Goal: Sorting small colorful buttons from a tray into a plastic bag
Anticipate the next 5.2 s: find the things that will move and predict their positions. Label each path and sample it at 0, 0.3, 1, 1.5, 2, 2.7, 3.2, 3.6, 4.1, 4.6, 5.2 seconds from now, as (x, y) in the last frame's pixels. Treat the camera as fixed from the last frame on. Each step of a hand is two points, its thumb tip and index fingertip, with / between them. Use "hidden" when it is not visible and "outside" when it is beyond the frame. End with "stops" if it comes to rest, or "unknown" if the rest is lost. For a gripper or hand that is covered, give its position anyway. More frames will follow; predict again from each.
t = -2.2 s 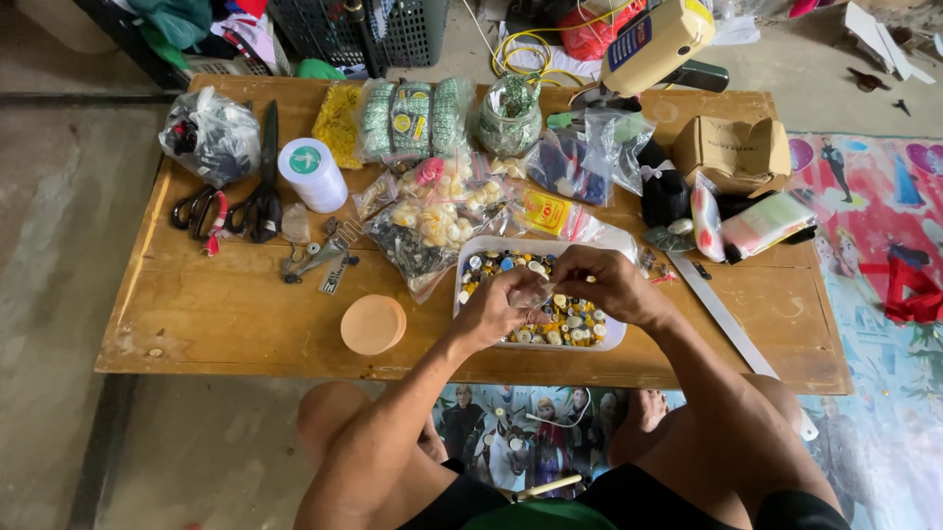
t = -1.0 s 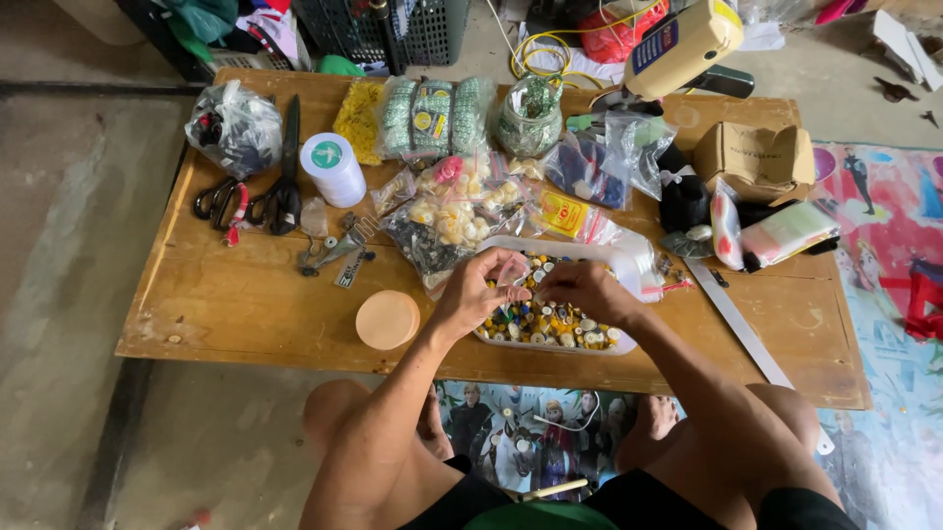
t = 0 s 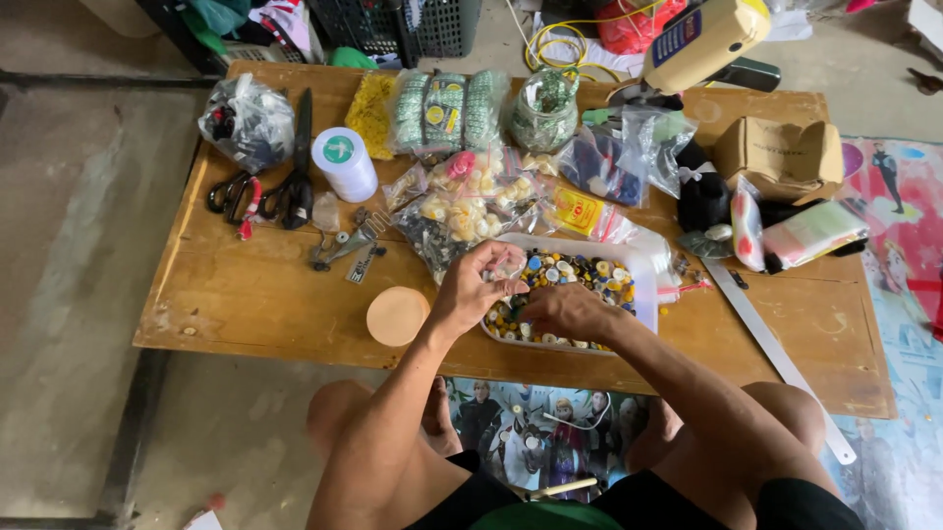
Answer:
small clear plastic bag: (504, 271) (500, 273) (557, 289) (529, 267) (519, 267) (544, 279) (534, 269) (507, 266) (511, 267) (525, 271) (551, 276)
left hand: (531, 291)/(520, 252) (527, 295)/(518, 258) (581, 317)/(576, 281) (554, 285)/(544, 255) (543, 291)/(533, 255) (567, 300)/(560, 266) (554, 287)/(546, 259) (536, 281)/(524, 250) (538, 287)/(528, 255) (551, 294)/(542, 262) (573, 295)/(567, 271)
right hand: (531, 332)/(521, 322) (533, 329)/(528, 325) (573, 289)/(568, 276) (595, 291)/(591, 287) (570, 280)/(561, 270) (580, 267)/(578, 257) (578, 269)/(576, 260) (571, 277)/(575, 271) (571, 269)/(575, 269) (569, 276)/(566, 260) (580, 274)/(575, 262)

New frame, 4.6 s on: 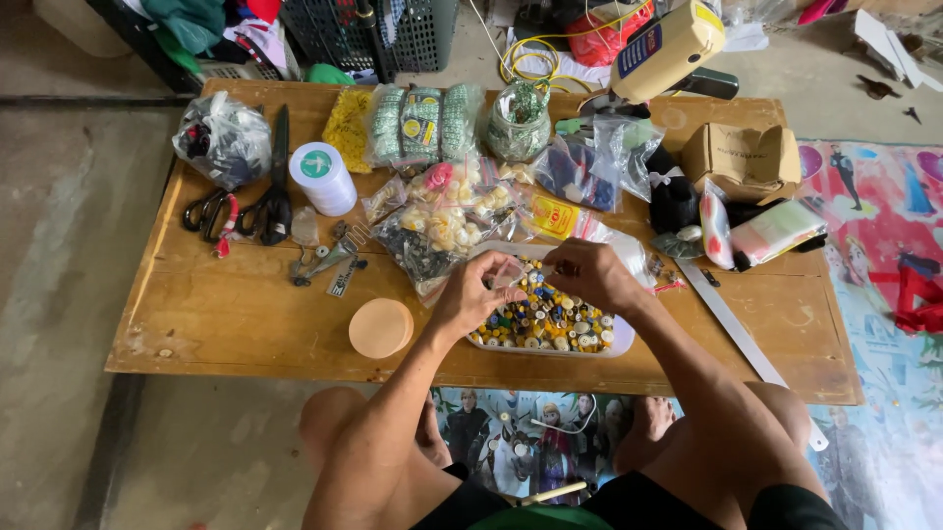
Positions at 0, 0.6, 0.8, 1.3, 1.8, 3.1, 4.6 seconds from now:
small clear plastic bag: (504, 277) (530, 281) (498, 265) (486, 272) (500, 274) (520, 277) (517, 274)
left hand: (530, 299)/(521, 268) (552, 299)/(545, 276) (524, 280)/(514, 256) (514, 287)/(503, 259) (528, 293)/(517, 262) (544, 297)/(535, 266) (542, 295)/(532, 264)
right hand: (548, 281)/(544, 265) (558, 278)/(552, 266) (567, 302)/(563, 292) (537, 288)/(535, 274) (547, 278)/(546, 271) (589, 279)/(587, 280) (592, 335)/(591, 331)

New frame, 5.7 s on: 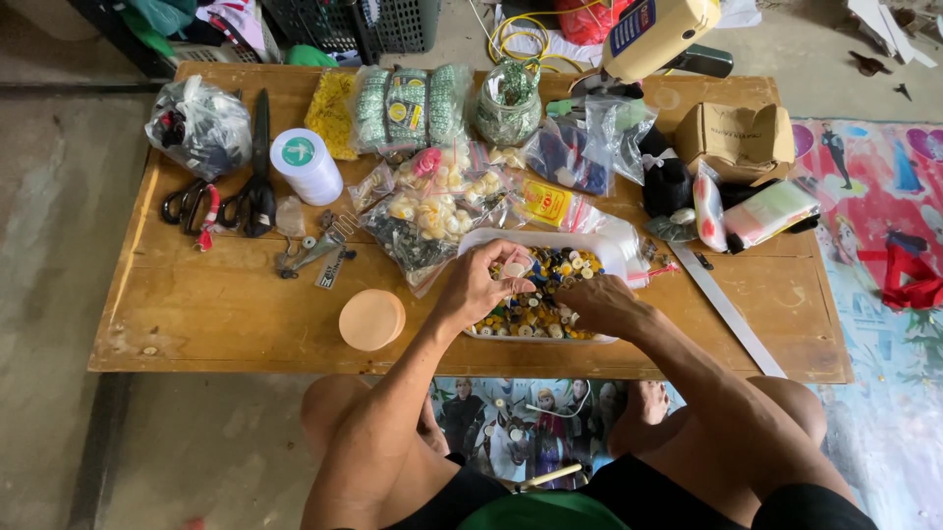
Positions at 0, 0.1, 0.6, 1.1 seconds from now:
small clear plastic bag: (511, 268) (511, 268) (513, 271) (527, 285)
left hand: (538, 289)/(527, 256) (538, 290)/(528, 254) (541, 292)/(532, 256) (551, 310)/(546, 267)
right hand: (579, 323)/(562, 303) (577, 321)/(565, 308) (573, 310)/(563, 304) (541, 287)/(526, 273)

